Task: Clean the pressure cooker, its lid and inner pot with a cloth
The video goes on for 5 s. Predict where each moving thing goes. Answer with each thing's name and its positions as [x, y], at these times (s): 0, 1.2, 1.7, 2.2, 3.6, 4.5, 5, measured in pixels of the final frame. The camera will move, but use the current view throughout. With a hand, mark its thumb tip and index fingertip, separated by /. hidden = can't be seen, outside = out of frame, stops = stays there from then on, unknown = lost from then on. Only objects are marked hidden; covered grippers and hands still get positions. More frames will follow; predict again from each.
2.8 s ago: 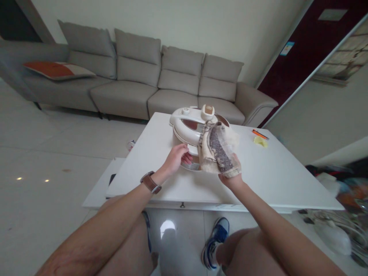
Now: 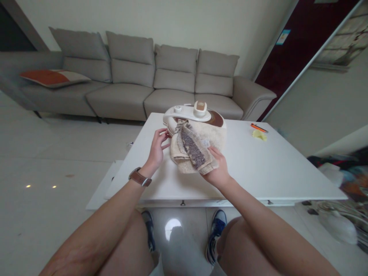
beige patterned cloth: [195, 147] [226, 138] [225, 137] [225, 153] [228, 158] [216, 168] [204, 165]
right hand: [197, 160]/[193, 159] [224, 151]/[222, 142] [221, 150]/[225, 141] [226, 149]/[227, 146] [235, 150]/[236, 146] [218, 160]/[218, 159] [214, 157]/[209, 154]

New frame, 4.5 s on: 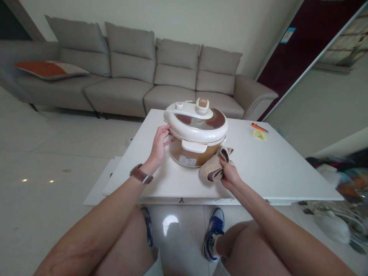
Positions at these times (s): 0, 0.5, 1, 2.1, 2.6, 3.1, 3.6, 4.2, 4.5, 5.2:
beige patterned cloth: [216, 166] [204, 163] hidden [257, 131] [220, 140] [228, 130] [212, 133] [234, 138] [226, 150] [233, 136]
right hand: [218, 159]/[218, 157] [214, 155]/[209, 152] unknown

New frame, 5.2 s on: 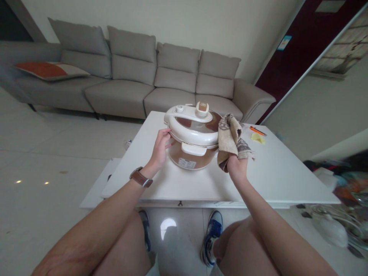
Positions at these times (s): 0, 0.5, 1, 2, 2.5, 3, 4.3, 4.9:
beige patterned cloth: [232, 140] [223, 149] [223, 157] [199, 172] [188, 173] [191, 168] [234, 151] [231, 152]
right hand: [228, 149]/[231, 138] [220, 159]/[220, 148] [225, 157]/[226, 150] [205, 163]/[203, 160] [195, 164]/[193, 161] [200, 159]/[198, 155] [234, 150]/[235, 147] [225, 154]/[228, 148]

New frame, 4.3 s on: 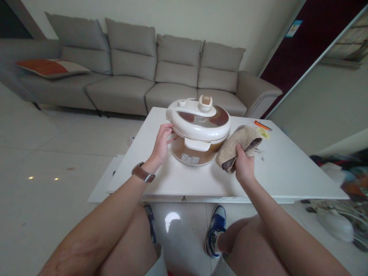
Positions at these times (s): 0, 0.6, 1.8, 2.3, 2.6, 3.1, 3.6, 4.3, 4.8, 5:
beige patterned cloth: [238, 146] [236, 147] [222, 163] [220, 162] [228, 153] [229, 129] [195, 132] [181, 160] [204, 168] [212, 168]
left hand: [170, 129]/[173, 128] [171, 130]/[173, 128] [171, 129]/[173, 128] [172, 130]/[173, 128] [171, 130]/[174, 128] [170, 129]/[172, 128] [150, 126]/[151, 125] [145, 126]/[146, 125] [153, 126]/[154, 125] [156, 126]/[157, 126]
right hand: [238, 145]/[239, 142] [230, 149]/[232, 143] [223, 156]/[224, 156] [221, 156]/[223, 152] [228, 150]/[232, 145] [215, 147]/[217, 138] [195, 150]/[191, 142] [178, 168]/[176, 167] [209, 176]/[204, 176] [221, 175]/[212, 172]

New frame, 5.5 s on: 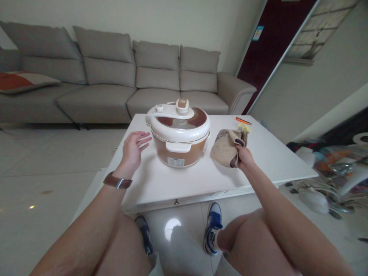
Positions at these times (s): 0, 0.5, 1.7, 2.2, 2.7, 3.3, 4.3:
beige patterned cloth: [228, 147] [220, 135] [235, 141] [236, 148] [236, 157] stops
left hand: [141, 135]/[143, 135] [144, 136]/[146, 136] [172, 148]/[176, 156] [173, 148]/[176, 155] [177, 147]/[180, 153] [160, 144]/[165, 147] [162, 145]/[165, 147]
right hand: [234, 144]/[232, 146] [218, 135]/[215, 130] [245, 140]/[241, 136] unknown

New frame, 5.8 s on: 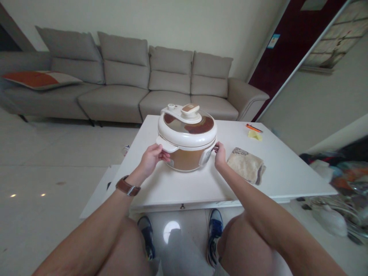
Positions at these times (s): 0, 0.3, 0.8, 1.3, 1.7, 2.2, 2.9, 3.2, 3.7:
white and brown pressure cooker: [187, 138] [184, 138] [179, 138] [179, 138] [180, 138] [181, 140] [189, 145] stops
left hand: [166, 144]/[166, 151] [157, 140]/[159, 147] [144, 129]/[149, 132] [142, 137]/[144, 139] [147, 138]/[149, 137] [148, 137]/[149, 136] [152, 132]/[155, 133] stops
right hand: [219, 142]/[213, 145] [217, 146]/[211, 148] [209, 151]/[204, 155] [220, 133]/[214, 133] [224, 126]/[213, 124] [233, 130]/[219, 128] [246, 139]/[233, 141] [242, 139]/[233, 140] [237, 139]/[231, 141]

